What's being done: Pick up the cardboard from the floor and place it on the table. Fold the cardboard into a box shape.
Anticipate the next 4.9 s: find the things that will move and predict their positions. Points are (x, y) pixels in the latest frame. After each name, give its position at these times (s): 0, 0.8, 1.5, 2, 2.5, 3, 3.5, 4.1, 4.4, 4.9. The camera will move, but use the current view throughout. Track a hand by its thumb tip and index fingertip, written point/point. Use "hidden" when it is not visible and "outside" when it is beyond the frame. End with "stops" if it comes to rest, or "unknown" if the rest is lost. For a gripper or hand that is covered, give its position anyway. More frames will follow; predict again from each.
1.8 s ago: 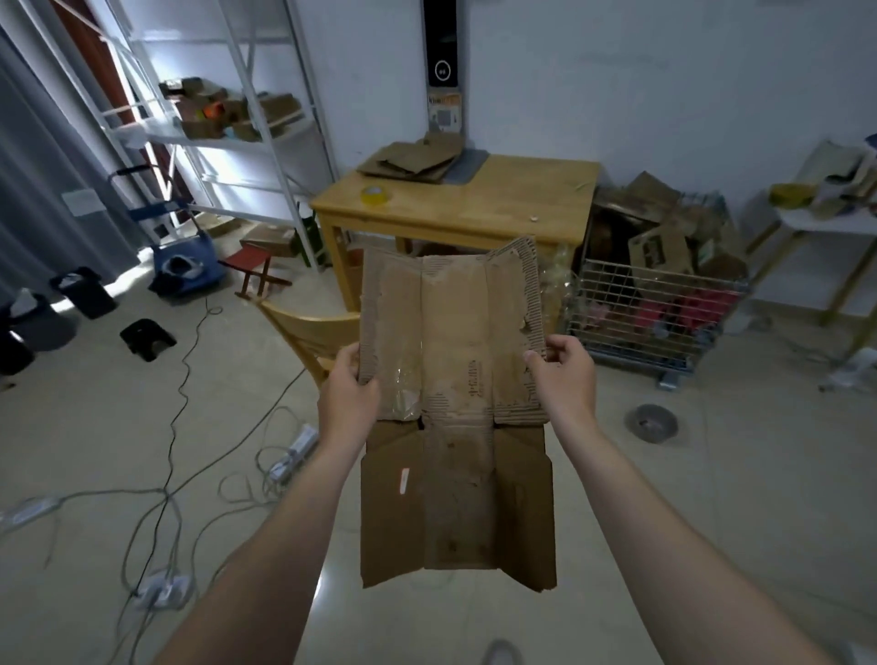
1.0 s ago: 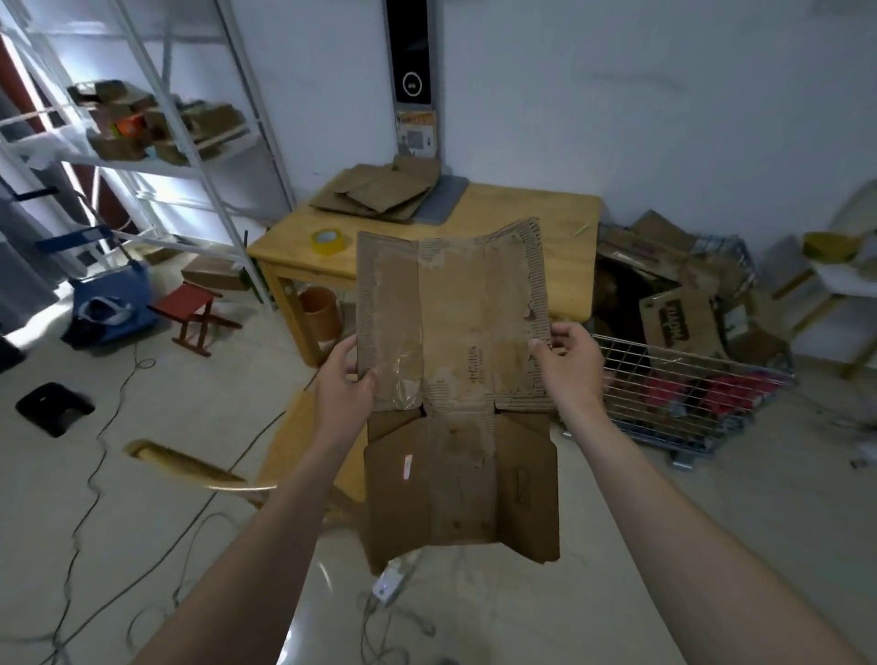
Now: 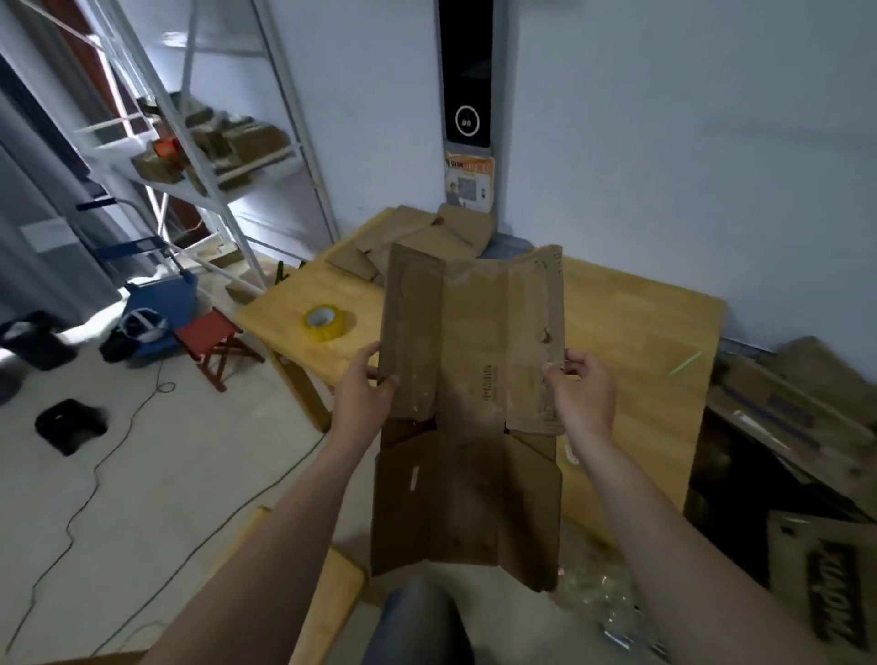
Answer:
brown cardboard box: (470, 415) (421, 280) (431, 305) (437, 331) (415, 332) (405, 333) (401, 336) (409, 343) (402, 326) (389, 278)
left hand: (395, 372)/(380, 340) (394, 253)/(394, 241) (419, 295)/(430, 276) (423, 325)/(434, 312) (394, 341)/(404, 333) (370, 337)/(376, 322) (384, 307)/(390, 301) (387, 349)/(387, 348) (387, 319)/(386, 322) (360, 281)/(359, 281)
right hand: (548, 360)/(558, 355) (472, 268)/(480, 267) (437, 310)/(468, 291) (435, 337)/(457, 314) (401, 372)/(418, 367) (394, 371)/(413, 361) (386, 324)/(403, 333) (412, 353)/(407, 349) (423, 338)/(411, 326) (436, 314)/(450, 296)

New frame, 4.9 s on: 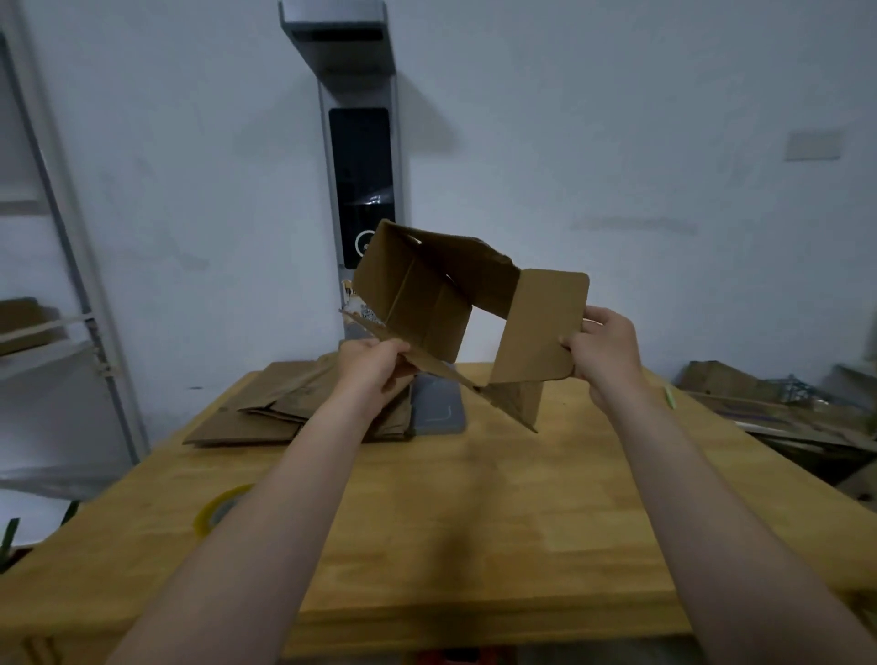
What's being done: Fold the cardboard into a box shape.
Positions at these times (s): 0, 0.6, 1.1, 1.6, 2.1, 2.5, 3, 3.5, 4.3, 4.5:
brown cardboard box: (466, 318) (456, 407) (452, 413) (430, 399) (434, 369) (435, 397) (436, 393) (448, 398) stops
left hand: (405, 345)/(402, 347) (412, 355)/(417, 352) (412, 341)/(415, 338) (382, 340)/(386, 325) (343, 321)/(338, 306) (359, 328)/(363, 319) (367, 333)/(369, 325) stops
right hand: (567, 336)/(572, 308) (508, 399)/(502, 367) (453, 359)/(434, 319) (467, 359)/(467, 352) (489, 380)/(492, 381) (476, 420)/(481, 424) (463, 437)/(479, 431) (495, 422)/(502, 358) (498, 376)/(553, 333) (497, 385)/(545, 335)

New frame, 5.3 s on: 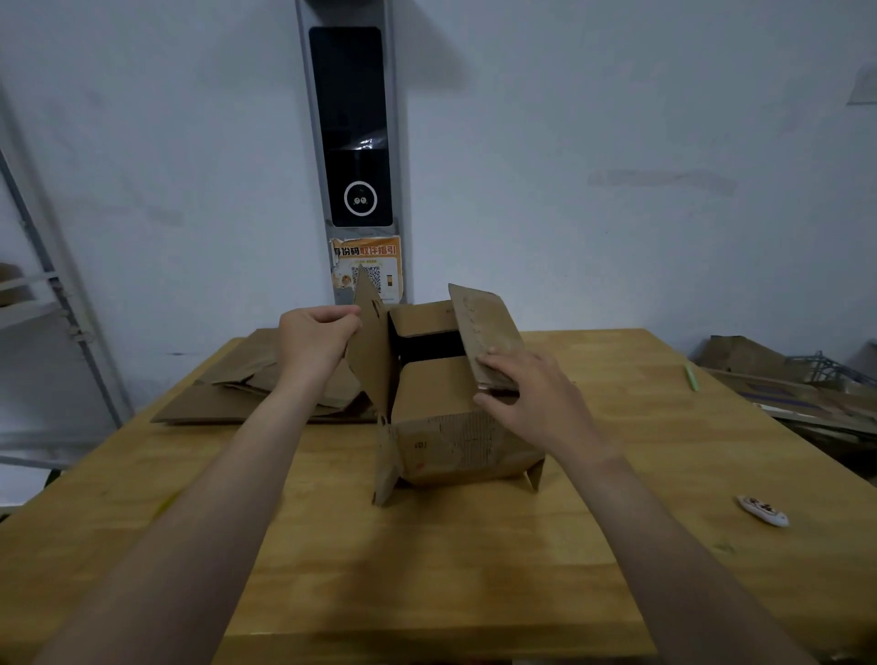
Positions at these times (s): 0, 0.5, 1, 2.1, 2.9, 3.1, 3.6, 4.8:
brown cardboard box: (449, 395) (450, 400) (454, 412) (449, 448) (450, 454) (457, 458) (482, 475) (497, 531)
left hand: (356, 316)/(359, 304) (364, 327)/(369, 316) (378, 356)/(385, 344) (397, 369)/(382, 348) (368, 392)/(386, 383) (398, 403)/(407, 397) (467, 406)/(467, 418) (463, 459)/(432, 431)
right hand: (474, 391)/(481, 348) (456, 415)/(472, 362) (465, 430)/(476, 397) (471, 474)/(472, 438) (463, 460)/(487, 426) (471, 447)/(492, 431) (480, 474)/(509, 445) (512, 540)/(519, 459)

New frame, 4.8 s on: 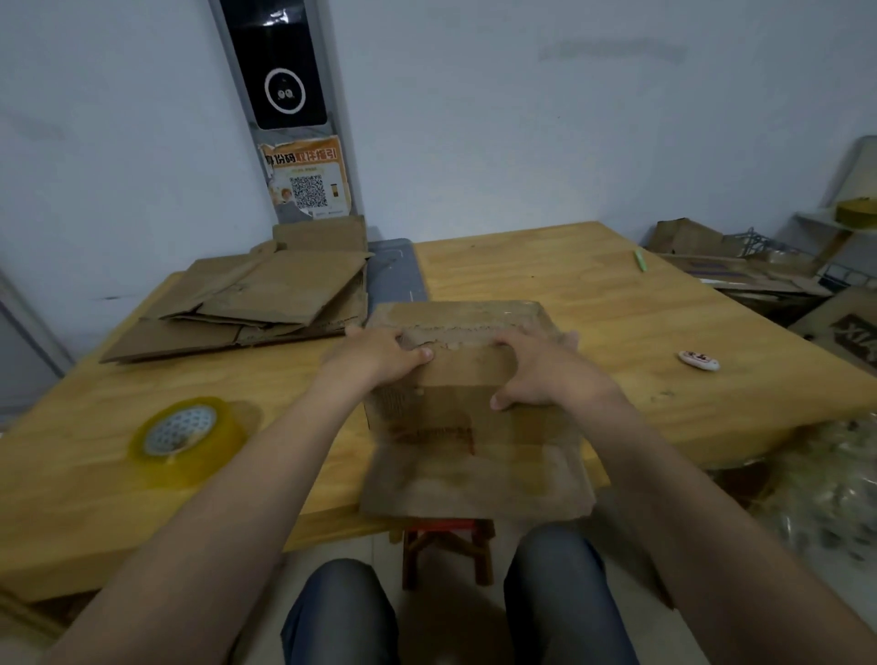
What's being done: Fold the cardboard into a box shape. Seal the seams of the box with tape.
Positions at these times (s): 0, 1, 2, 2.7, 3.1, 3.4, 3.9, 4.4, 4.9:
brown cardboard box: (473, 404) (440, 396) (440, 396) (432, 395) (434, 396) (434, 396) (437, 398) stops
yellowish packing tape roll: (185, 440) (185, 440) (185, 440) (185, 440) (200, 441) (309, 293) (401, 303) (385, 304) (376, 293)
left hand: (435, 346)/(401, 327) (397, 354)/(387, 333) (396, 350)/(371, 337) (310, 378)/(308, 362) (199, 439)/(216, 411) (299, 318)/(291, 266) (382, 288)/(377, 265) (353, 286)/(348, 278) (326, 295)/(332, 291)
right hand: (487, 408)/(488, 340) (455, 371)/(466, 315) (449, 348)/(451, 320) (394, 415)/(393, 370) (395, 412)/(396, 370) (385, 398)/(394, 313) (388, 350)/(408, 323) (383, 343)/(402, 299) (369, 310)/(380, 270)

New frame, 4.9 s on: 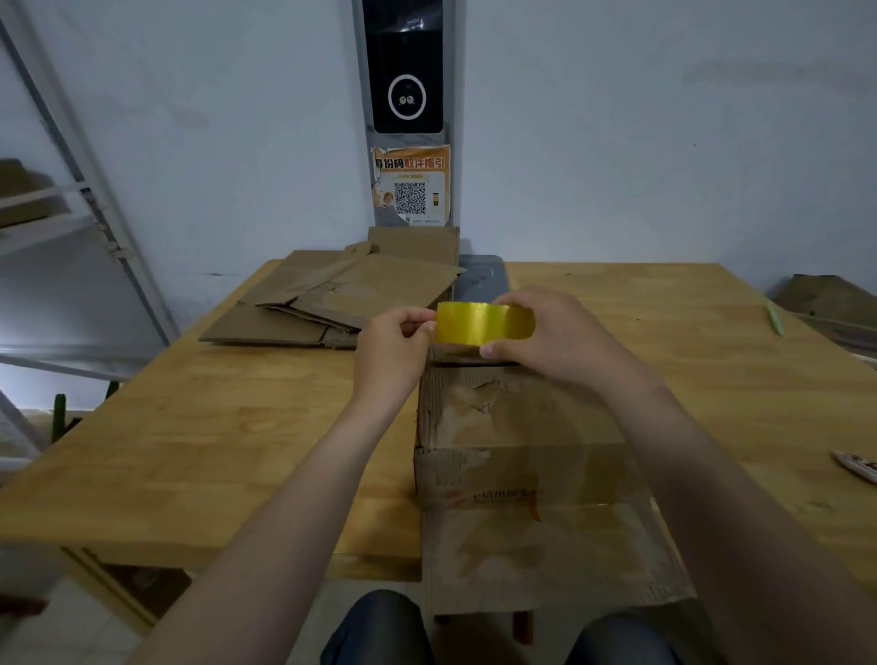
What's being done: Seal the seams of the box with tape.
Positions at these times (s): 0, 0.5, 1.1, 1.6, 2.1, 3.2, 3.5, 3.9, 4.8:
yellowish packing tape roll: (484, 326) (527, 304) (530, 343) (533, 343) (524, 331) (534, 336) (573, 338) (570, 339) (582, 340)
left hand: (429, 320)/(436, 316) (467, 305)/(466, 343) (471, 311)/(471, 359) (477, 312)/(469, 354) (459, 319)/(466, 351) (449, 331)/(449, 359) (448, 329)/(453, 353) (438, 337)/(442, 361) (431, 332)/(424, 359)
right hand: (478, 347)/(492, 302) (515, 289)/(532, 250) (517, 302)/(522, 291) (543, 347)/(556, 284) (553, 328)/(538, 265) (567, 329)/(555, 282) (607, 332)/(589, 281) (599, 335)/(591, 280) (612, 335)/(557, 294)

